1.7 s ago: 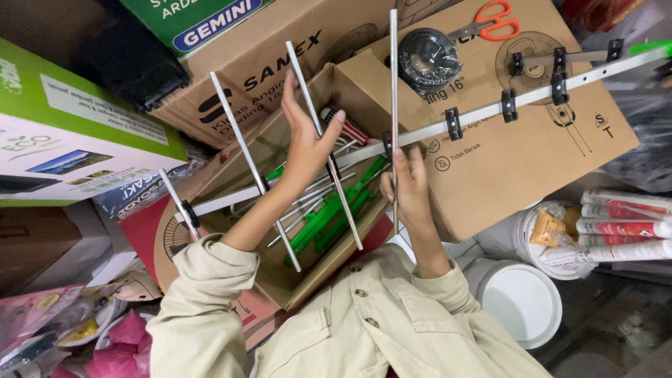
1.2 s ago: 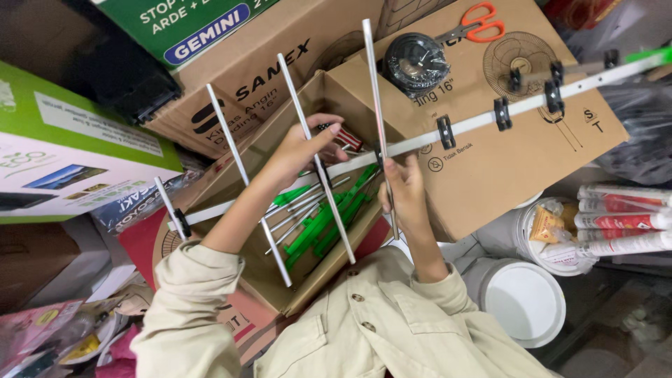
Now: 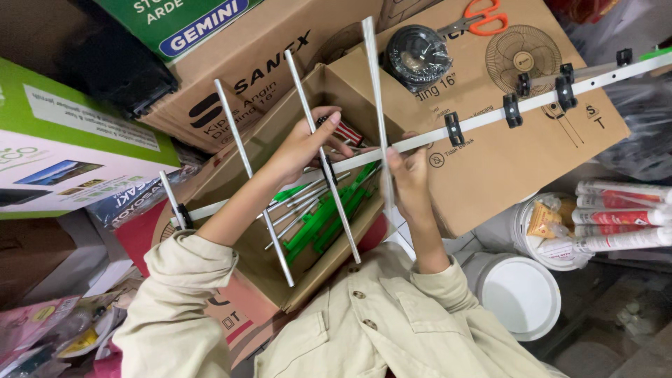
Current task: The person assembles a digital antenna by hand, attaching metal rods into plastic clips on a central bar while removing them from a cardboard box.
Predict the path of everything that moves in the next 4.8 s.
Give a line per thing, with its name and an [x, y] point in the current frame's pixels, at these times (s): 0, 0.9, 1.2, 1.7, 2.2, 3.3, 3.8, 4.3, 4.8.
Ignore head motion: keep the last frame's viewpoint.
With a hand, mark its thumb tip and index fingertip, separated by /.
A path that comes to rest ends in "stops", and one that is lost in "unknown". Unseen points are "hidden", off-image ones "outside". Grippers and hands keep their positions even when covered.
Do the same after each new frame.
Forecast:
antenna bar with black clips and cross rods: [418, 141] [415, 147] [412, 144] [416, 140] [407, 126] stops
silver metal rod: [380, 124] [357, 104] [357, 104] [357, 104] [357, 104] [384, 122] [410, 137] [437, 191] [427, 168]
left hand: [335, 115]/[340, 111] [351, 149]/[355, 139] [344, 168]/[357, 155] [348, 164]/[338, 168] [345, 150]/[334, 161] [343, 150]/[334, 156] [342, 144]/[333, 154] [342, 144]/[333, 158] [344, 142]/[330, 159]
right hand: [394, 150]/[403, 137] [383, 178]/[402, 137] [406, 164]/[406, 133] [430, 140]/[439, 121] [395, 94]/[392, 73] [402, 109]/[397, 108] [432, 83]/[421, 85] [424, 148]/[417, 146] [422, 132]/[415, 129]

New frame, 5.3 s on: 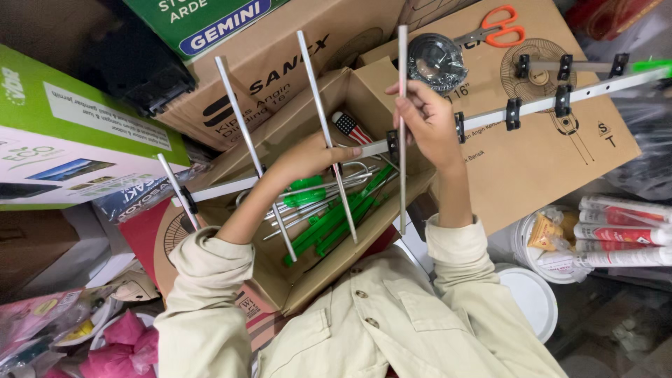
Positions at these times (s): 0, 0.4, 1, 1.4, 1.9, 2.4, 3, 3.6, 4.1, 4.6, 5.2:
antenna bar with black clips and cross rods: [422, 134] [422, 140] [425, 147] [420, 137] [420, 137] [434, 142] [434, 139] [429, 132] [431, 124] [427, 134] [424, 135]
silver metal rod: [403, 129] [400, 127] [396, 127] [424, 160] [440, 165] [459, 147] [454, 141] [445, 145] [449, 131] stops
left hand: [358, 153]/[350, 159] [359, 157]/[355, 152] [361, 161]/[357, 157] [358, 154]/[353, 156] [357, 152]/[350, 158] [365, 153]/[351, 171] [370, 153]/[353, 167] [361, 130]/[340, 134] [400, 160]/[379, 135] [382, 154]/[367, 148] [387, 154]/[367, 151]
right hand: [400, 99]/[391, 92] [389, 93]/[392, 87] [386, 88]/[387, 83] [421, 117]/[416, 117] [448, 138]/[439, 140] [453, 136]/[455, 123] [444, 131]/[447, 120] [439, 125]/[439, 118] [440, 118]/[439, 113] [439, 125]/[442, 119] [435, 127]/[435, 118]

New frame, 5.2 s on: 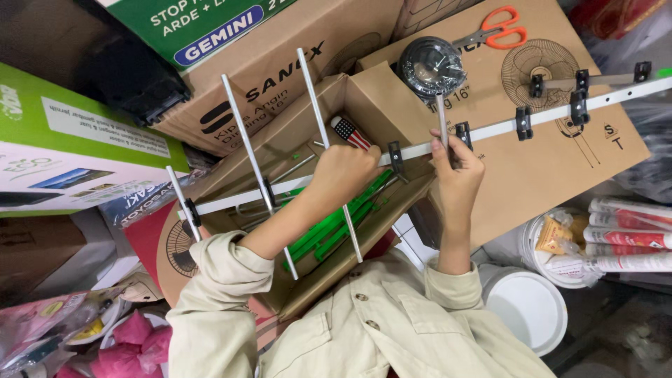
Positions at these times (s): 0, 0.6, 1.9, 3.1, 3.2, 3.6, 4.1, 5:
silver metal rod: [445, 147] [445, 149] [398, 173] [398, 165] [398, 164] [399, 167] [397, 165] [402, 169]
left hand: [383, 168]/[363, 165] [383, 171]/[363, 168] [371, 169]/[361, 171] [407, 203]/[359, 177] [407, 203]/[359, 178] [408, 203]/[359, 177] [407, 204]/[358, 178] [362, 146]/[324, 150]
right hand: [433, 141]/[434, 131] [452, 129]/[445, 128] [382, 128]/[396, 125] [381, 123]/[396, 139] [380, 123]/[394, 138] [382, 119]/[405, 144] [383, 118]/[402, 143] [390, 112]/[411, 140]

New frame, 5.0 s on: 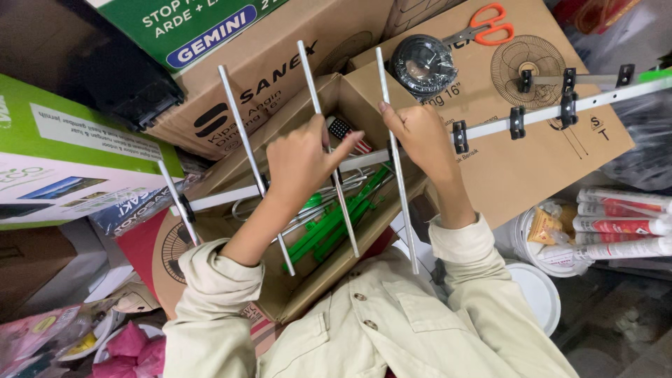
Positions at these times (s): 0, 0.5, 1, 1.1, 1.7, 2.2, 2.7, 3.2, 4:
silver metal rod: [397, 161] [396, 158] [397, 160] [397, 157] [397, 157] [397, 164] [387, 157] [379, 163] [400, 156]
left hand: [357, 138]/[320, 144] [358, 161]/[345, 179] [328, 126]/[304, 132] [346, 118]/[331, 109] [385, 85]/[366, 53] [356, 169]/[348, 166] [362, 181]/[334, 172] [368, 179]/[348, 171] [379, 186]/[367, 174]
right hand: [382, 105]/[404, 132] [378, 109]/[394, 131] [378, 108]/[395, 130] [379, 106]/[394, 125] [381, 115]/[394, 127] [377, 109]/[392, 127] [370, 111]/[384, 127] [368, 118]/[386, 132] [386, 109]/[395, 135]

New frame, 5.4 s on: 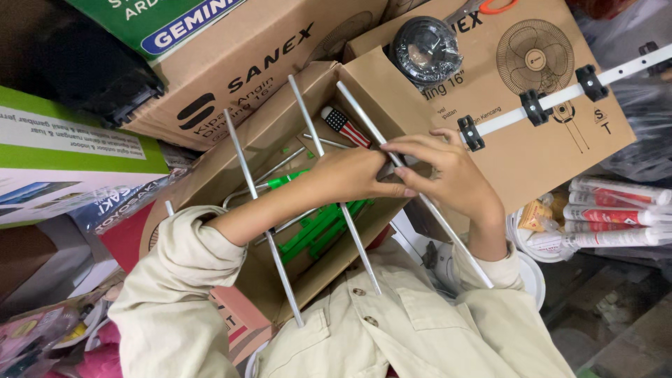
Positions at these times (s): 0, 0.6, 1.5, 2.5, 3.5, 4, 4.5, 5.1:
left hand: [408, 199]/[376, 178] [372, 134]/[384, 101] [402, 122]/[402, 126] [400, 128]/[396, 132] [401, 130]/[395, 135] [400, 129]/[394, 135] [401, 129]/[394, 132] [397, 136]/[394, 137]
right hand: [400, 174]/[390, 147] [401, 167]/[393, 145] [405, 205]/[405, 167] [395, 185]/[409, 195] [398, 183]/[408, 196] [398, 181]/[407, 195] [399, 180]/[406, 195] [390, 186]/[405, 184]

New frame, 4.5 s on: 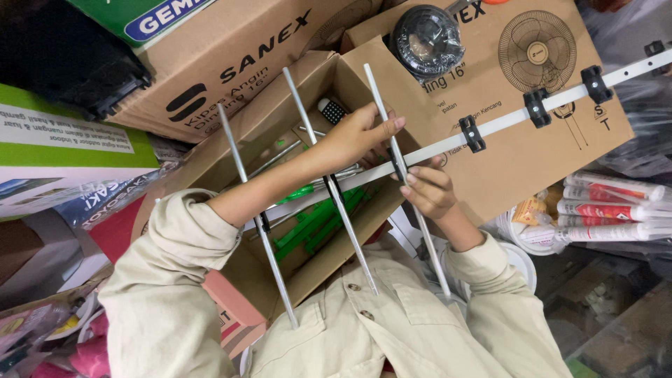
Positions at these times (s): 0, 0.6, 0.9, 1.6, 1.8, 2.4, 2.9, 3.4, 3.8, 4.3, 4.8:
antenna bar with black clips and cross rods: [430, 151] [427, 153] [429, 151] [428, 156] [427, 157] [426, 157] [429, 157] [434, 164] [438, 123] [434, 92] [436, 103]
silver metal rod: [407, 183] [406, 187] [407, 185] [413, 201] [413, 202] [406, 202] [411, 202] [413, 195] [408, 131] [400, 106] [399, 106]
left hand: [401, 121]/[393, 124] [397, 129]/[393, 130] [397, 121]/[391, 136] [395, 125]/[392, 138] [395, 127]/[392, 135] [343, 152]/[317, 158] [343, 203]/[350, 210] [354, 207]/[355, 208] [362, 179]/[361, 170] [363, 165]/[360, 140] [360, 173]/[358, 153]
right hand: [398, 174]/[404, 190] [388, 181]/[404, 179] [389, 175]/[395, 170] [383, 177]/[397, 178] [384, 178]/[396, 177] [422, 179]/[410, 174] [451, 192]/[443, 178] [417, 233]/[422, 228] [420, 190]/[420, 188] [422, 160]/[416, 159] [409, 158]/[416, 149]

